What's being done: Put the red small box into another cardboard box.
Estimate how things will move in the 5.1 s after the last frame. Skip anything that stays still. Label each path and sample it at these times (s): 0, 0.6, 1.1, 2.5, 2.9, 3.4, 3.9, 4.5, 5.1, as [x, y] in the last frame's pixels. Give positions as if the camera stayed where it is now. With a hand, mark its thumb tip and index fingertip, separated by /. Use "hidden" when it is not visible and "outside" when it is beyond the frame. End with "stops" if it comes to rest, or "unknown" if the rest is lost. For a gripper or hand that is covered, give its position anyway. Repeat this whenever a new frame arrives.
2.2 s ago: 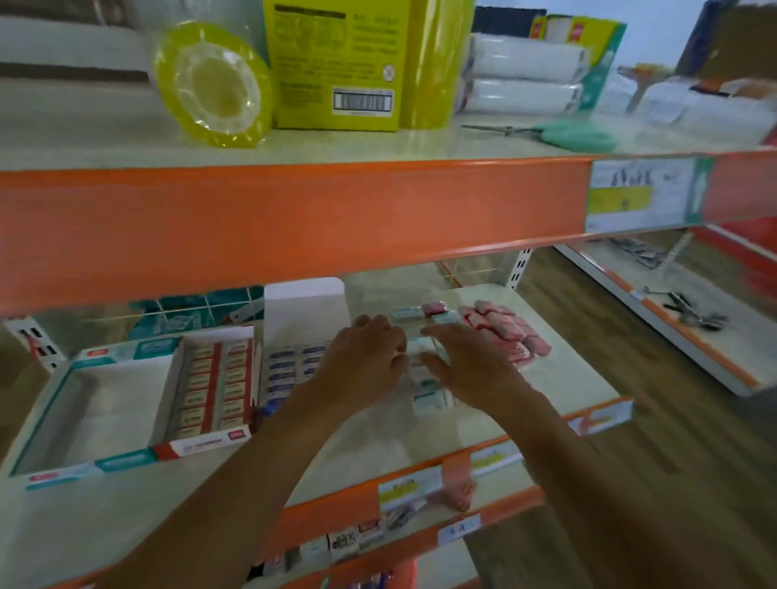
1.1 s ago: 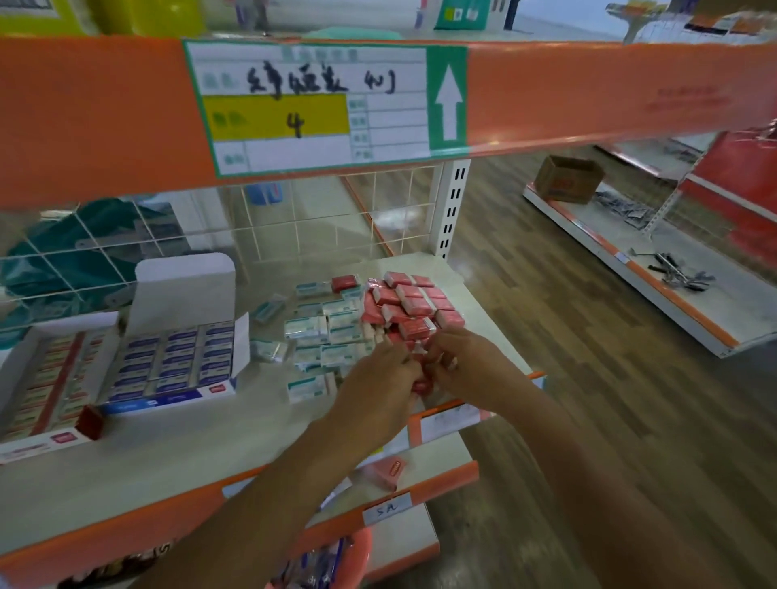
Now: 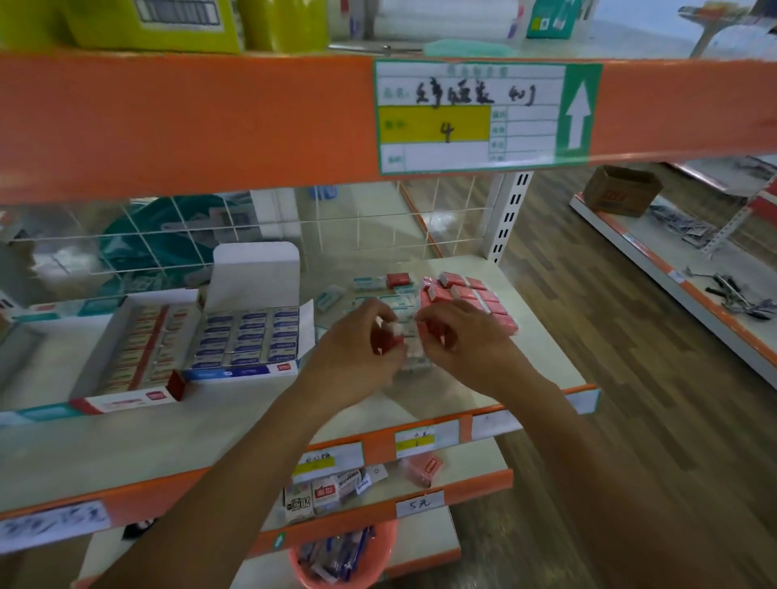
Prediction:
small red eraser box: [388, 336] [259, 327] [147, 316] [150, 306] [152, 308] [153, 311] [149, 314] [144, 318] [144, 318]
small red eraser box: [419, 328] [302, 304] [217, 305] [167, 303] [169, 304] [171, 306] [173, 311] stops
left hand: [408, 341]/[400, 320] [264, 341]/[253, 310] [152, 316]/[159, 309] [147, 307]/[154, 290] [151, 307]/[155, 280] [145, 302]/[151, 284] [142, 297]/[143, 287] [286, 284]/[288, 275] [440, 310]/[436, 304]
right hand: [421, 332]/[417, 320] [297, 317]/[324, 311] [203, 313]/[212, 285] [163, 305]/[171, 300] [164, 306]/[172, 301] [166, 306]/[179, 289] [165, 300]/[181, 281] [300, 296]/[312, 269] [462, 311]/[460, 288]

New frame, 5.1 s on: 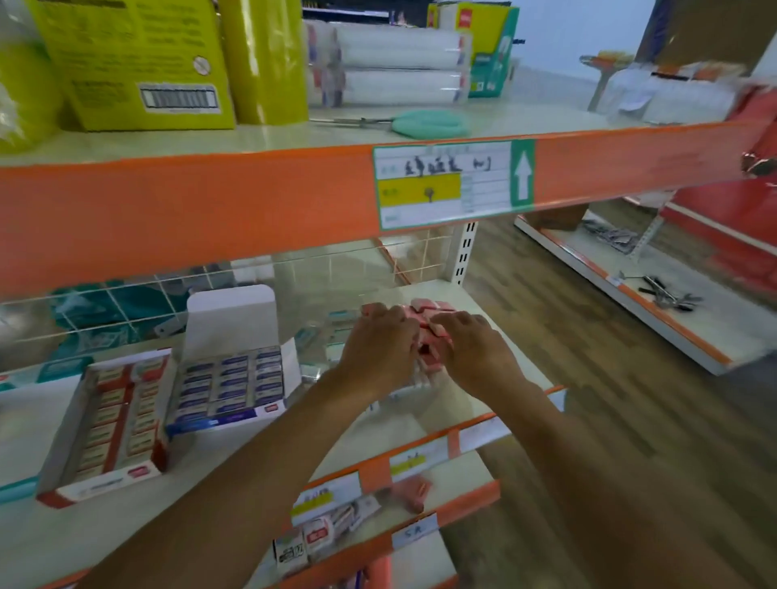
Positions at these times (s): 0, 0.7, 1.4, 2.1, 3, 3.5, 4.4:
small red eraser box: hidden hidden [421, 345] [310, 328] [147, 358] [81, 382] [110, 386]
small red eraser box: hidden [448, 351] [449, 344] [339, 327] [187, 343] [113, 369] [131, 380]
left hand: [416, 334]/[412, 329] [436, 348]/[434, 330] [430, 357]/[424, 333] [315, 347]/[308, 314] [150, 366]/[130, 364] [94, 385]/[69, 380] [101, 390]/[105, 375]
right hand: [436, 333]/[432, 312] [454, 365]/[451, 346] [438, 352]/[433, 314] [335, 337]/[347, 332] [184, 354]/[189, 339] [99, 379]/[111, 360] [124, 389]/[126, 376]

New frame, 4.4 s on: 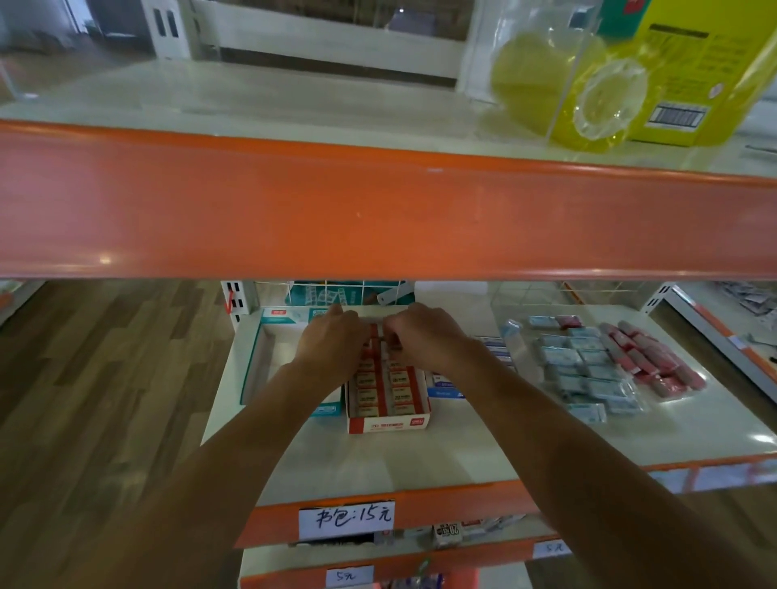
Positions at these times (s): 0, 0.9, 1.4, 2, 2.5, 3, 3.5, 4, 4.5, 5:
small red eraser box: hidden hidden hidden hidden hidden hidden [665, 357] [549, 337] [467, 338] [387, 340]
small red eraser box: hidden hidden hidden hidden hidden [685, 386] [683, 361] [581, 335] [500, 332] [431, 331]
left hand: [368, 341]/[367, 329] [388, 333]/[381, 319] [518, 330]/[507, 313] [662, 358]/[642, 353] [703, 387]/[686, 379] [686, 388]/[677, 376] [673, 372]/[668, 352] [547, 352]/[548, 319] [478, 339]/[473, 321] [391, 339]/[392, 326]
right hand: [390, 345]/[386, 334] [398, 335]/[404, 321] [528, 336]/[528, 308] [674, 380]/[675, 367] [696, 392]/[684, 375] [685, 394]/[682, 368] [673, 371]/[694, 357] [585, 349]/[601, 346] [496, 342]/[521, 341] [425, 344]/[444, 338]

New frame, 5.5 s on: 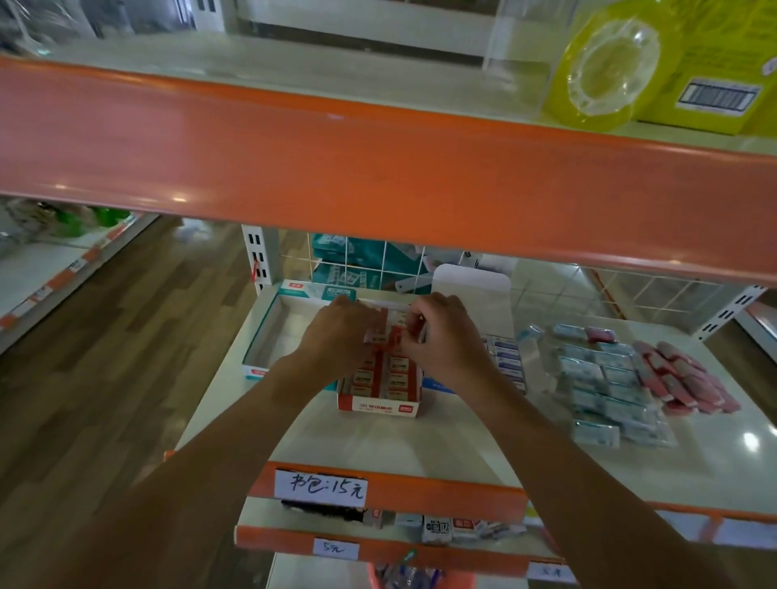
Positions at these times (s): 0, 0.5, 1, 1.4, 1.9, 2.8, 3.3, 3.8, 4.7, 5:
small red eraser box: hidden hidden hidden hidden hidden hidden hidden hidden [587, 341] [523, 334]
small red eraser box: hidden hidden hidden hidden hidden hidden hidden [715, 402] [629, 353] [575, 346]
left hand: [378, 331]/[387, 319] [373, 337]/[370, 330] [374, 336]/[373, 324] [380, 332]/[375, 321] [513, 350]/[502, 344] [713, 384]/[703, 374] [724, 394]/[725, 374] [714, 405]/[720, 372] [577, 351]/[591, 327] [517, 345]/[529, 320]
right hand: [402, 334]/[411, 330] [399, 347]/[402, 343] [386, 338]/[392, 330] [387, 330]/[391, 319] [540, 351]/[540, 341] [720, 420]/[721, 391] [720, 413]/[720, 400] [721, 412]/[719, 399] [622, 358]/[627, 339] [558, 355]/[569, 334]

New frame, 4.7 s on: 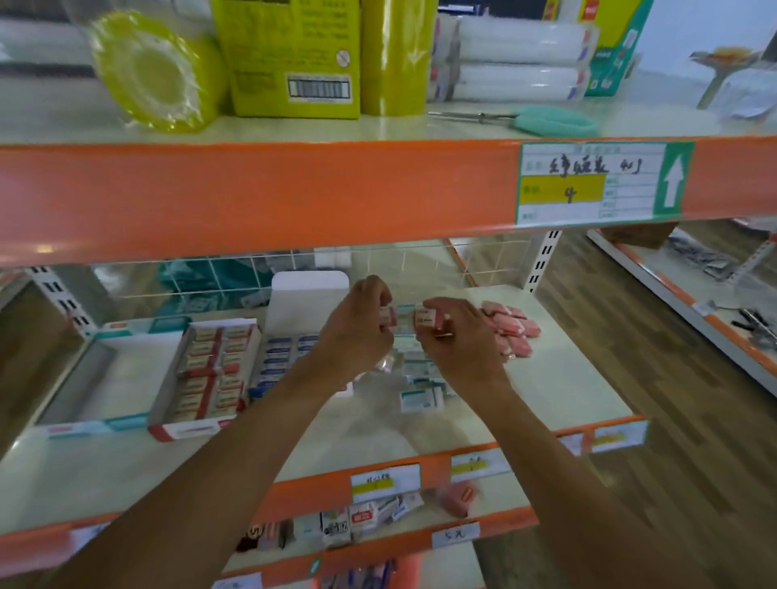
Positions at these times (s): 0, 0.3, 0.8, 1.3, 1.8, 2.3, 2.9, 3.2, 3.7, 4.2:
small red eraser box: [387, 317] [328, 325] [212, 344] [175, 365] [195, 383] stops
small red eraser box: [426, 319] [376, 325] [268, 345] [213, 361] [223, 376] stops
left hand: [383, 328]/[388, 304] [327, 336]/[330, 310] [229, 354]/[220, 327] [192, 373]/[182, 345] [196, 373]/[205, 360] [199, 374]/[202, 362] [283, 334]/[282, 328] [376, 338]/[376, 330] [475, 342]/[468, 342] [506, 339]/[502, 330]
right hand: [422, 325]/[424, 307] [365, 336]/[370, 315] [251, 353]/[264, 342] [198, 374]/[204, 353] [213, 382]/[217, 364] [214, 379]/[220, 361] [318, 341]/[324, 313] [404, 342]/[407, 317] [507, 359]/[508, 334] [523, 361]/[522, 341]

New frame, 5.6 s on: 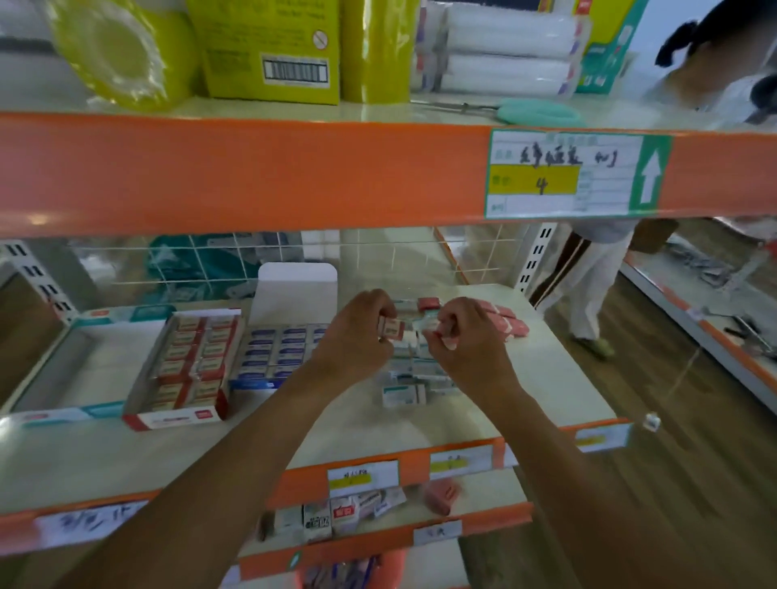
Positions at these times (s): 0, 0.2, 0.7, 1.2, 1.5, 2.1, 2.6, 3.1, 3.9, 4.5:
small red eraser box: [391, 328] [369, 328] [291, 323] [182, 337] [127, 349] [139, 380] [143, 387] [139, 392] [150, 388] [158, 386]
small red eraser box: [435, 327] [411, 320] [351, 319] [248, 329] [214, 340] [199, 358] [199, 370] [202, 384] stops
left hand: [383, 344]/[391, 323] [364, 338]/[365, 324] [296, 330]/[301, 304] [207, 344]/[201, 324] [164, 355]/[157, 340] [171, 381]/[172, 354] [164, 385]/[177, 362] [158, 382]/[166, 371] [188, 340]/[189, 327] [385, 338]/[383, 331]
right hand: [433, 334]/[441, 322] [408, 332]/[419, 326] [345, 333]/[347, 307] [241, 346]/[244, 319] [195, 354]/[200, 324] [185, 372]/[195, 345] [192, 382]/[192, 358] [190, 387]/[189, 363] [217, 356]/[221, 337] [414, 344]/[419, 317]

